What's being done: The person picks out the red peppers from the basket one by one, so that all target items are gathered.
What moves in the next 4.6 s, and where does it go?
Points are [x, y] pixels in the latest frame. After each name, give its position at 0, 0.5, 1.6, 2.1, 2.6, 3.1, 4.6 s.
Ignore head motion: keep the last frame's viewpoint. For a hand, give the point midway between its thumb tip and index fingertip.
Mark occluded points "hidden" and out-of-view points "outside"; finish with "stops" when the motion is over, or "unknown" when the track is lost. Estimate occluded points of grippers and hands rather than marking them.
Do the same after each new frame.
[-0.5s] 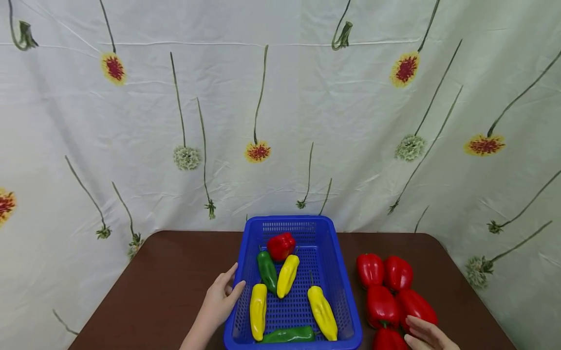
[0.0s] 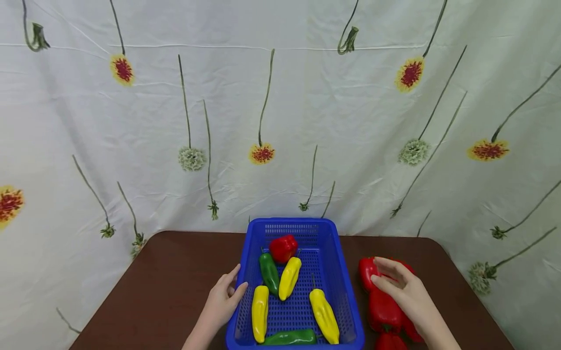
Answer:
red bell pepper: [283, 249] [283, 249] [283, 249] [285, 249] [284, 248] [283, 236] [364, 254]
right hand: [360, 265] [310, 235] [279, 238] [277, 246] [279, 245] [279, 232] [364, 241]

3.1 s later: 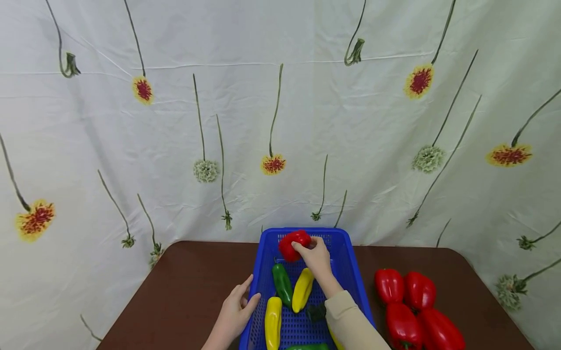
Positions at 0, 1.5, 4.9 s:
red bell pepper: [295, 245] [378, 263] outside
right hand: [291, 241] [377, 251] unknown

